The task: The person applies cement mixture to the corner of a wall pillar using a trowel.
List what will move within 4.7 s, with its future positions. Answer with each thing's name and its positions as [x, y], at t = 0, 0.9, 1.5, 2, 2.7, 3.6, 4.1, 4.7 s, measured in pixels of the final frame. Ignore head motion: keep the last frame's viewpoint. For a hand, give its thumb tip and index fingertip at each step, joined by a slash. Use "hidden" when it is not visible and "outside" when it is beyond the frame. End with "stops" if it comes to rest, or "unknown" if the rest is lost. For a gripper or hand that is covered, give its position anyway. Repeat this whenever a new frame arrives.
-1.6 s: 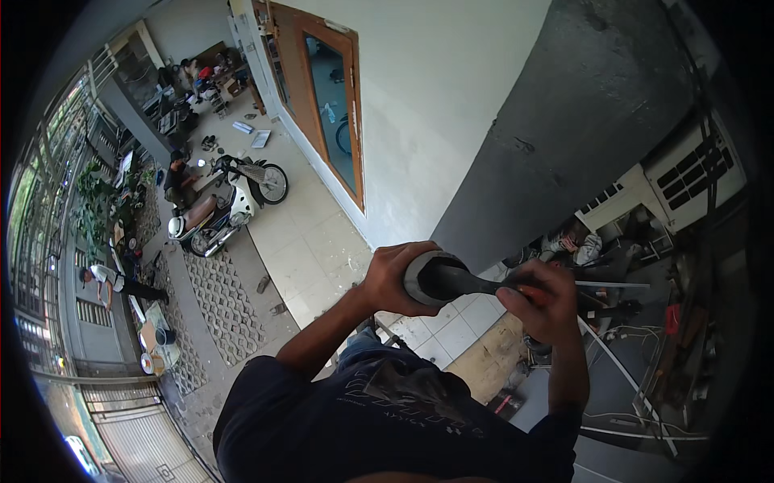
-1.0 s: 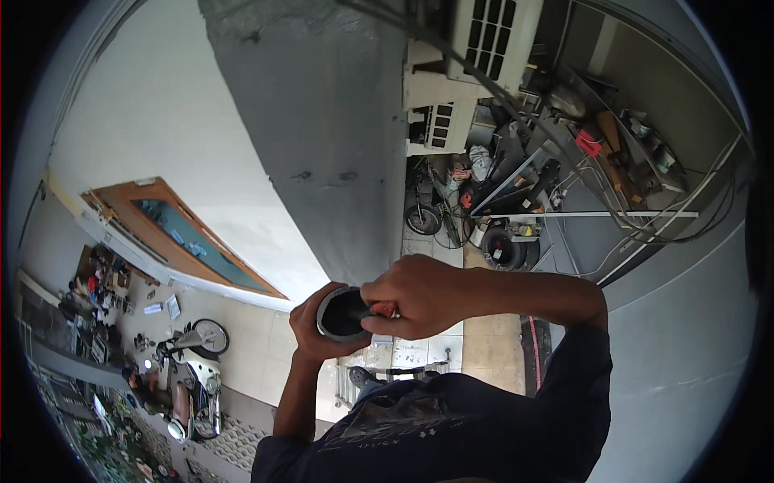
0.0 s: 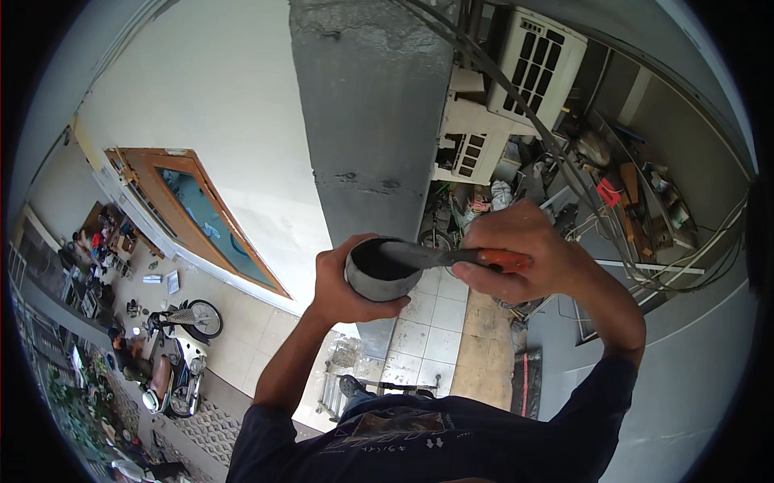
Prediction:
gray cut-off plastic bottle cup: [382, 269] [388, 134] [384, 67] [324, 167] [303, 246] [287, 289] [293, 294] [321, 287]
paintbrush with orange handle: [450, 256] [485, 74] outside outside [431, 45] [433, 39] [470, 8] [443, 16]
left hand: [403, 300]/[381, 238] [408, 161]/[398, 118] [414, 74]/[406, 49] [346, 190]/[335, 150] [329, 266]/[307, 226] [312, 303]/[289, 272] [318, 308]/[294, 277] [345, 301]/[317, 269]
right hand: [453, 273]/[479, 263] [521, 63]/[518, 78] outside outside [437, 54]/[434, 31] [450, 58]/[450, 47] outside [453, 18]/[463, 15]

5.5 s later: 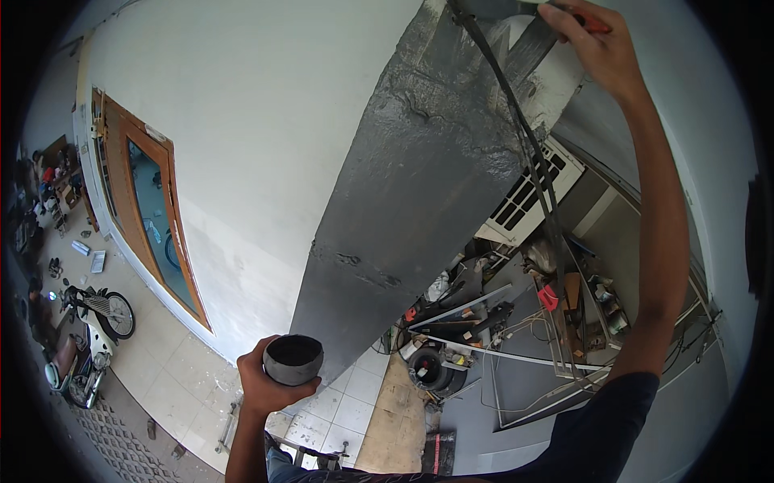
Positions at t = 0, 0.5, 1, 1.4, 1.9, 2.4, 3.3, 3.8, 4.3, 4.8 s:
gray cut-off plastic bottle cup: [293, 361] [309, 355] [316, 356] [321, 356] [330, 359] [330, 361] [324, 373] [317, 384] [310, 379] [317, 376]
paintbrush with orange handle: [526, 7] outside outside [527, 10] outside outside outside [493, 70] [513, 48] [546, 67]
left hand: [317, 380]/[288, 341] [332, 376]/[306, 335] unknown
right hand: [537, 3]/[539, 12] outside outside/[543, 10] [535, 12]/[535, 11] [510, 13]/[525, 7] [505, 16]/[517, 4] [564, 2]/outside [501, 70]/[503, 85] [527, 43]/[531, 49] [551, 81]/[560, 75]

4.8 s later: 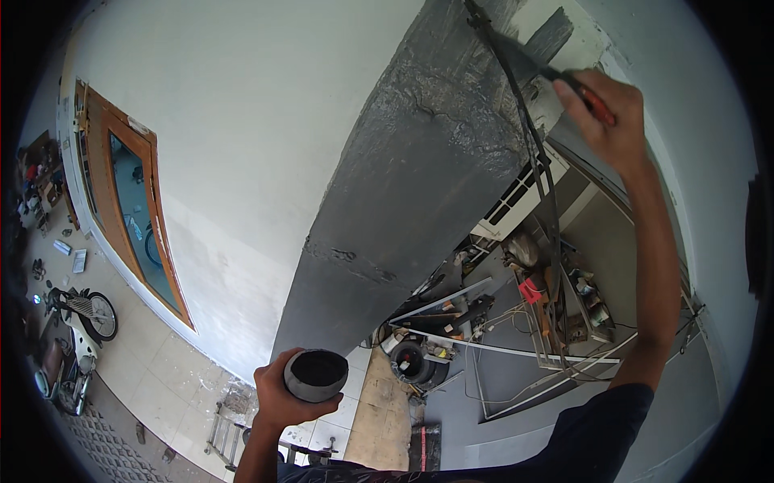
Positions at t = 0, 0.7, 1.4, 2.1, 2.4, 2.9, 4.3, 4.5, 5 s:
gray cut-off plastic bottle cup: [316, 376] [324, 379] [331, 382] [327, 378] [336, 375] [337, 370] [331, 364] stops
paintbrush with orange handle: [551, 74] [521, 177] [561, 94] [601, 54] [550, 99] [536, 68] [600, 33] [579, 85] [584, 97]
right hand: [556, 87]/[564, 82] [536, 179]/[540, 185] [570, 112]/[577, 105] [606, 69]/[608, 67] [564, 110]/[569, 104] [555, 84]/[572, 78] [601, 50]/[612, 51] [585, 104]/[595, 100] [593, 115]/[601, 108]

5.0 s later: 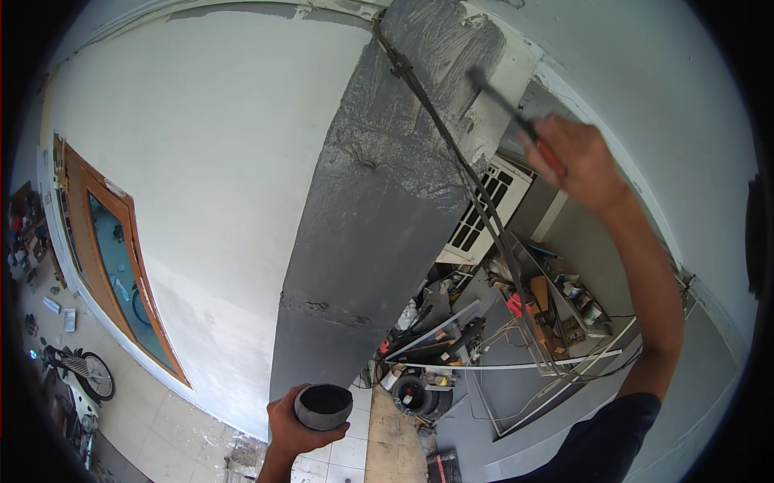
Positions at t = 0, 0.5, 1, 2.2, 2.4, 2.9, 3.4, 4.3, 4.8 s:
paintbrush with orange handle: [518, 118] [563, 97] [572, 106] [508, 211] [542, 179] [566, 75] [554, 88] [469, 95] [476, 109]
right hand: [529, 134]/[536, 125] [565, 114]/[576, 118] [571, 132]/[576, 131] [529, 217]/[547, 218] [547, 193]/[564, 196] [564, 92]/[573, 92] [558, 102]/[568, 101] [484, 108]/[500, 107] [492, 119]/[499, 119]

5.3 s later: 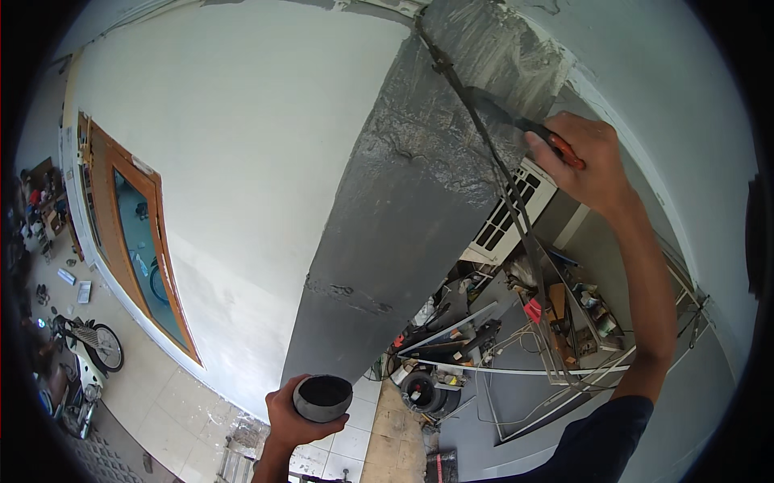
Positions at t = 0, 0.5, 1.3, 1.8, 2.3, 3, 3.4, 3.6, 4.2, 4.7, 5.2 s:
gray cut-off plastic bottle cup: [323, 398] [308, 410] [285, 422] [255, 446] [225, 460] [277, 453] [292, 460] [301, 464] [312, 469] [315, 474] [337, 475]
paintbrush with orange handle: [520, 123] [469, 151] [436, 167] [442, 285] [290, 395] [320, 426] [336, 433] [340, 441] [352, 451] [355, 458] [388, 462]
left hand: [345, 416]/[316, 379] [332, 428]/[298, 391] [311, 438]/[272, 402] [282, 457]/[231, 426] [250, 462]/[200, 445] [296, 459]/[251, 439] unknown
right hand: [529, 145]/[545, 145] [474, 173]/[485, 167] [445, 184]/[467, 187] [456, 294]/[464, 283] [302, 391]/[311, 399] [340, 428]/[341, 405] [349, 434]/[354, 411] [353, 442]/[357, 419] [362, 447]/[372, 441] [367, 453]/[377, 448] [397, 463]/[406, 455]

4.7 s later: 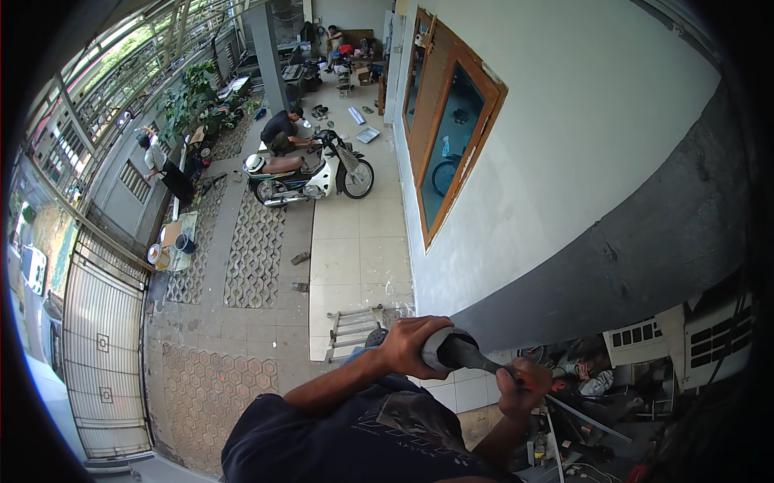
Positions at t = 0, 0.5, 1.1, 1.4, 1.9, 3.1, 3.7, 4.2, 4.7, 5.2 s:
gray cut-off plastic bottle cup: [447, 349] [459, 365] [483, 382] [477, 368] [484, 341] [544, 344] [553, 340] [572, 343] [608, 338] [695, 289]
paintbrush with orange handle: [491, 366] [503, 393] [512, 404] [507, 384] [533, 356] [606, 381] [615, 386] [637, 396] [687, 393] hidden
left hand: [445, 368]/[451, 323] [454, 382]/[467, 339] [477, 401]/[504, 356] [473, 386]/[493, 341] [475, 365]/[499, 313] [524, 373]/[569, 328] [535, 371]/[577, 323] [552, 373]/[595, 326] [589, 371]/[626, 325] [694, 323]/[701, 287]
right hand: [503, 371]/[510, 379] [506, 401]/[516, 405] [508, 411]/[521, 415] [501, 389]/[516, 395] [537, 361]/[554, 366] [618, 390]/[634, 387] [632, 393]/[633, 401] [649, 399]/[648, 406] [702, 397]/[692, 406] unknown

